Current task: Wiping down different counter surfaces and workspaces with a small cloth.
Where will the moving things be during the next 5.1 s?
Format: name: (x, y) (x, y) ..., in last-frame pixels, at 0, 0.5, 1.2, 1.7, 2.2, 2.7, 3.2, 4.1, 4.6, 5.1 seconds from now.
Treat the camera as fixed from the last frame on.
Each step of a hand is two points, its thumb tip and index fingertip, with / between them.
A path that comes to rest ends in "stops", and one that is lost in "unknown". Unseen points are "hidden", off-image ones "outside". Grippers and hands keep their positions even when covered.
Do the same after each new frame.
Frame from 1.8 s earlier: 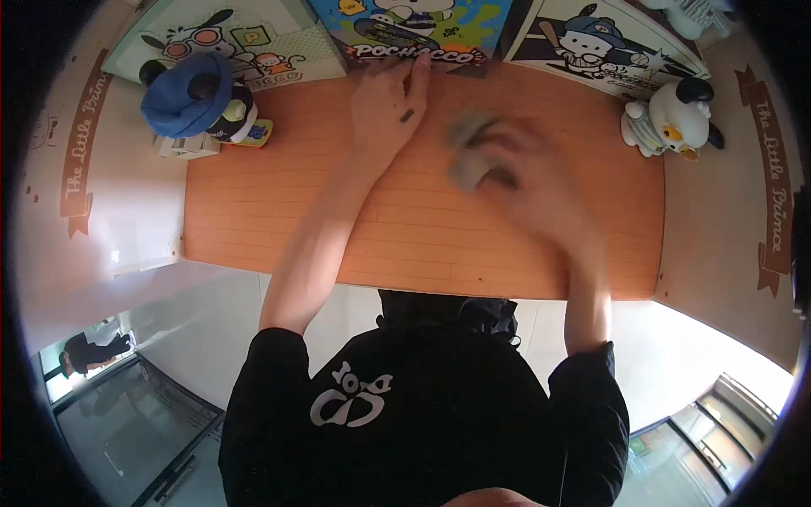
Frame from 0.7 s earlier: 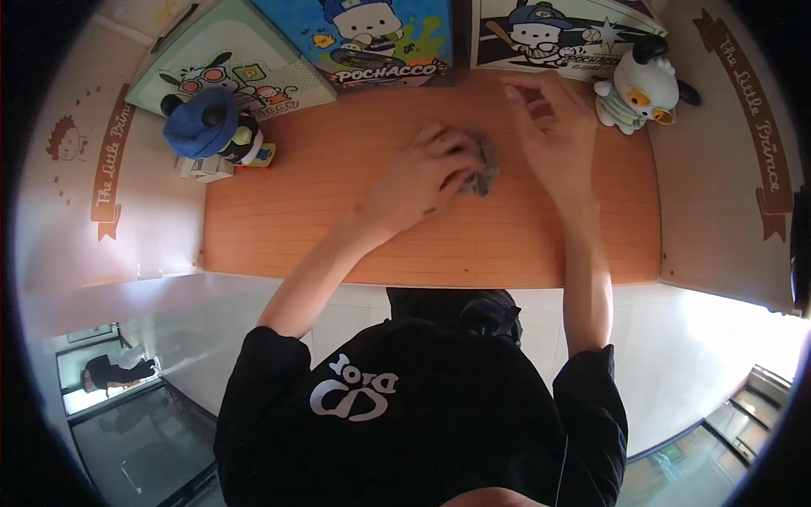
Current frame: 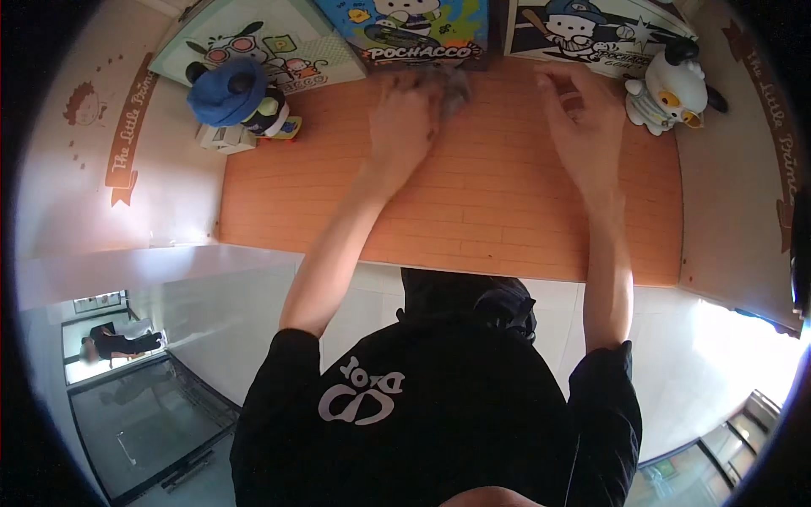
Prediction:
small gray cloth: (446, 89) (379, 99) (393, 184) (399, 189) (368, 206) (401, 220) (390, 161) (394, 99) (396, 135) (387, 251)
left hand: (451, 107)/(456, 91) (380, 120)/(383, 100) (392, 221)/(396, 187) (405, 221)/(404, 195) (371, 237)/(370, 210) (394, 243)/(396, 237) (391, 194)/(393, 165) (420, 136)/(397, 96) (416, 171)/(398, 131) (413, 284)/(399, 233)
right hand: (542, 87)/(539, 71) (530, 92)/(526, 79) (503, 119)/(497, 111) (479, 122)/(472, 113) (463, 146)/(452, 137) (474, 137)/(464, 131) (461, 141)/(454, 133) (446, 155)/(434, 147) (453, 150)/(443, 138) (449, 152)/(435, 143)

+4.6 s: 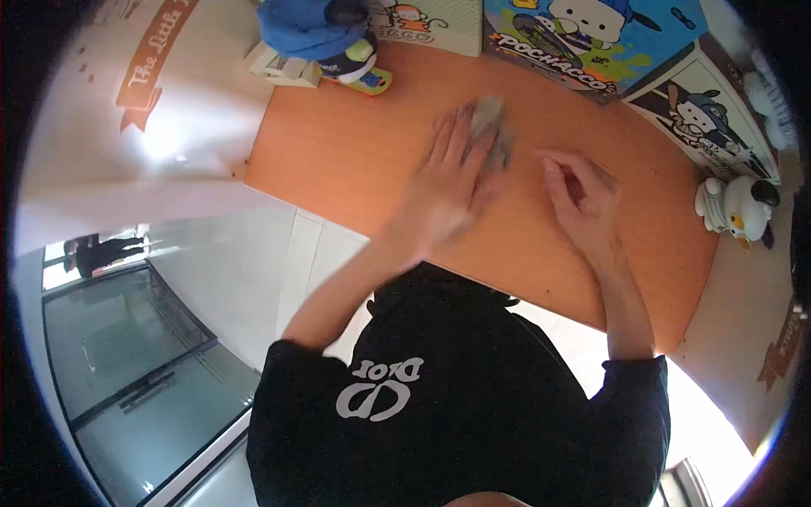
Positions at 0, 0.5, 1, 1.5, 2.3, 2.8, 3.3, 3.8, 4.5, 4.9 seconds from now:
small gray cloth: (490, 132) (446, 252) (510, 95) (485, 162) (469, 150) (423, 217) (509, 79) (426, 221) (382, 182) (514, 221)
left hand: (499, 178)/(493, 128) (464, 292)/(464, 238) (525, 140)/(516, 98) (488, 204)/(488, 161) (475, 191)/(476, 149) (423, 249)/(430, 215) (521, 120)/(512, 80) (432, 258)/(439, 215) (377, 220)/(387, 185) (517, 284)/(521, 246)
right hand: (545, 173)/(542, 159) (542, 175)/(533, 162) (540, 175)/(535, 158) (535, 184)/(527, 172) (535, 174)/(530, 162) (543, 171)/(538, 157) (546, 162)/(542, 148) (545, 169)/(540, 155) (581, 147)/(577, 132) (575, 148)/(571, 135)

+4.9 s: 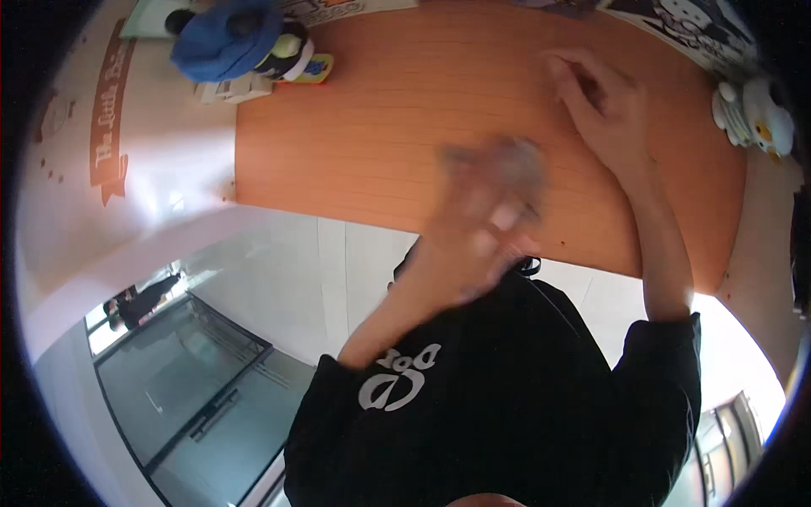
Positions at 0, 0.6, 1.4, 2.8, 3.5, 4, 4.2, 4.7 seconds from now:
small gray cloth: (509, 171) (382, 126) (499, 66) (507, 84) (485, 114) (248, 156) (416, 129) (280, 139)
left hand: (529, 240)/(524, 196) (414, 158)/(402, 121) (517, 115)/(514, 68) (549, 133)/(562, 101) (533, 163)/(543, 127) (272, 170)/(257, 149) (463, 177)/(458, 157) (302, 178)/(295, 148)
right hand: (553, 72)/(543, 58) (543, 75)/(536, 60) (539, 76)/(527, 64) (610, 50)/(607, 27) (643, 50)/(638, 32) (648, 42)/(643, 23) (625, 58)/(622, 39) (634, 64)/(628, 49)

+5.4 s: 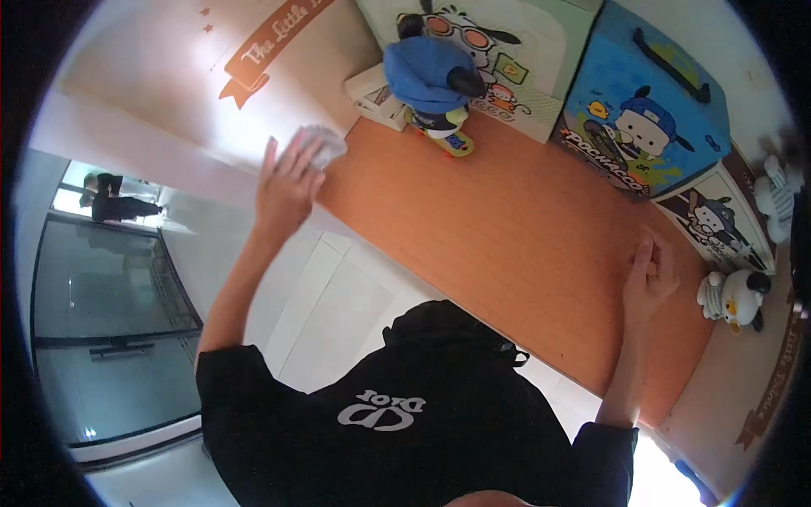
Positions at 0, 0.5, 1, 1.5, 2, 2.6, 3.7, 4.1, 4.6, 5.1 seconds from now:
small gray cloth: (319, 146) (300, 110) (208, 34) (165, 16) (398, 151) (510, 257) (545, 285) (564, 294) (547, 234) (552, 316)
left hand: (318, 170)/(318, 149) (307, 128)/(309, 105) (234, 63)/(219, 31) (188, 30)/(165, 0) (384, 181)/(401, 148) (498, 276)/(498, 251) (531, 294)/(541, 265) (537, 298)/(563, 268) (536, 254)/(546, 209) (540, 307)/(561, 287)
right hand: (648, 246)/(648, 232) (647, 244)/(647, 231) (647, 246)/(647, 233) (634, 242)/(634, 229) (632, 243)/(633, 229) (629, 236)/(630, 223) (631, 236)/(633, 224) (630, 241)/(632, 228) (627, 240)/(630, 229) (624, 241)/(626, 231)

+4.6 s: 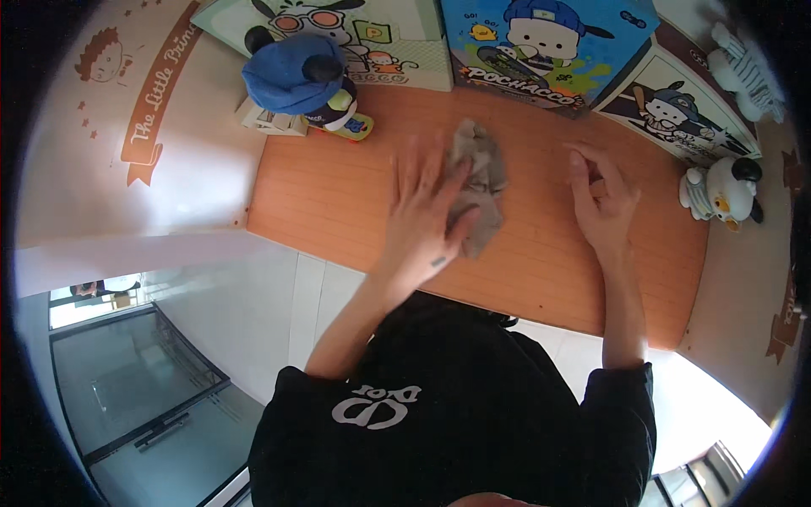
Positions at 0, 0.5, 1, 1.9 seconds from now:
small gray cloth: (478, 185) (514, 268) (527, 272) (518, 247)
left hand: (474, 210)/(466, 160) (499, 262)/(514, 234) (511, 271)/(528, 254) (497, 258)/(512, 227)

